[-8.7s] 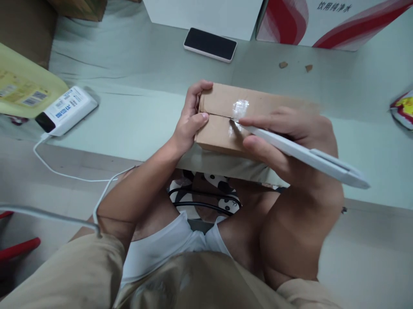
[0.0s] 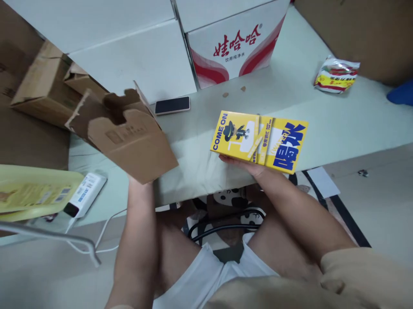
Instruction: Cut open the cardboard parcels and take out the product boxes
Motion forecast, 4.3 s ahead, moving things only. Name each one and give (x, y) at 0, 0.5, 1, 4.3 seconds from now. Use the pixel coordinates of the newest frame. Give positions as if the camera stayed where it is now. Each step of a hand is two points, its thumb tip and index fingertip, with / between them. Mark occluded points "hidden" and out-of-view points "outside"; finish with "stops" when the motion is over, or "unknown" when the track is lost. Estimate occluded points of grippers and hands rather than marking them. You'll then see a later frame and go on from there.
small brown cardboard parcel: hidden (149, 136) (123, 131) (123, 131)
yellow product box: hidden hidden (221, 148) (208, 193)

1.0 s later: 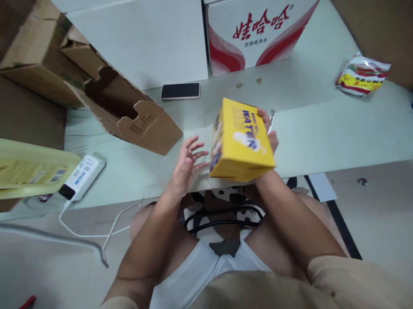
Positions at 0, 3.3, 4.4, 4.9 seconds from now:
yellow product box: (242, 142) (217, 188) (283, 65) (279, 26)
left hand: (189, 160)/(199, 142) (198, 201)/(200, 169) (224, 155)/(224, 145) (224, 160)/(225, 155)

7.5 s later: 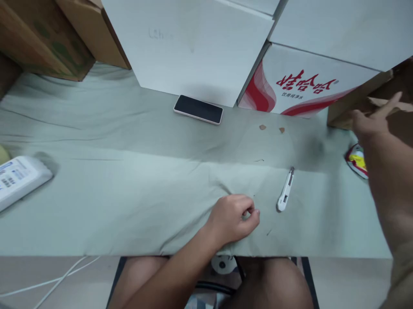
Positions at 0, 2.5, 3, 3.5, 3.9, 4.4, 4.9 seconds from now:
small brown cardboard parcel: (365, 103) (374, 112) stops
flat brown cardboard parcel: hidden (125, 267) (201, 202) (207, 198) (223, 203) (220, 250) (216, 254)
white utility knife: (285, 190) (285, 190) (285, 190) (262, 180) (273, 183) (285, 236) hidden
left hand: (255, 212)/(248, 218) (34, 212)/(88, 177) (139, 204)/(146, 168) (145, 201)/(152, 170) (154, 225)/(162, 187) (158, 261)/(165, 206) (185, 249)/(185, 218)

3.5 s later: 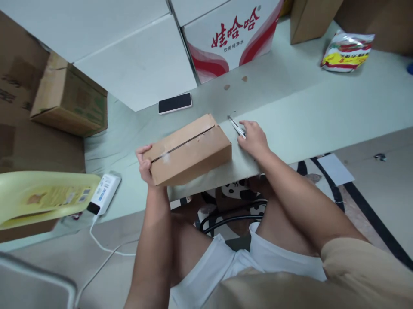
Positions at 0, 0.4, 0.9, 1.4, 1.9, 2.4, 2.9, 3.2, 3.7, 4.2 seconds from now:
flat brown cardboard parcel: (188, 152) (190, 147) (175, 156) (179, 162) (175, 163) (180, 161) (181, 162) (183, 162) (192, 159) (197, 168)
white utility knife: (237, 128) (238, 124) (224, 146) (185, 205) (179, 188) (188, 182) (203, 184) (201, 192) (221, 144) (231, 118)
white Super Meal box: hidden hidden hidden hidden hidden hidden hidden hidden (190, 149) (197, 159)
left hand: (147, 157)/(149, 148) (150, 162)/(154, 151) (157, 173)/(158, 158) (172, 170)/(168, 158) (166, 173)/(166, 159) (171, 173)/(169, 160) (171, 173)/(168, 158) (172, 173)/(169, 158) (160, 173)/(151, 156) (134, 181)/(169, 167)
right hand: (241, 136)/(237, 125) (237, 128)/(235, 122) unknown

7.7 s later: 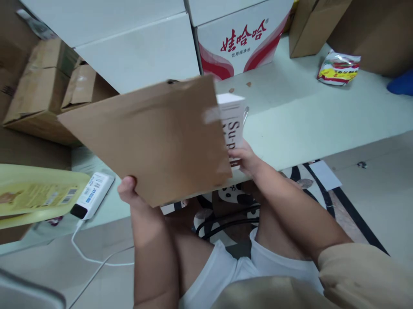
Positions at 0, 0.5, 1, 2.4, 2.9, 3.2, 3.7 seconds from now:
flat brown cardboard parcel: (158, 137) (167, 127) (165, 121) (190, 271) stops
white Super Meal box: (231, 124) (238, 96) (235, 90) hidden hidden (304, 132) (324, 87)
left hand: (130, 174)/(131, 151) (139, 154)/(132, 147) (179, 143)/(171, 140) unknown
right hand: (221, 150)/(219, 136) (258, 118)/(240, 121) (251, 123)/(242, 120) unknown

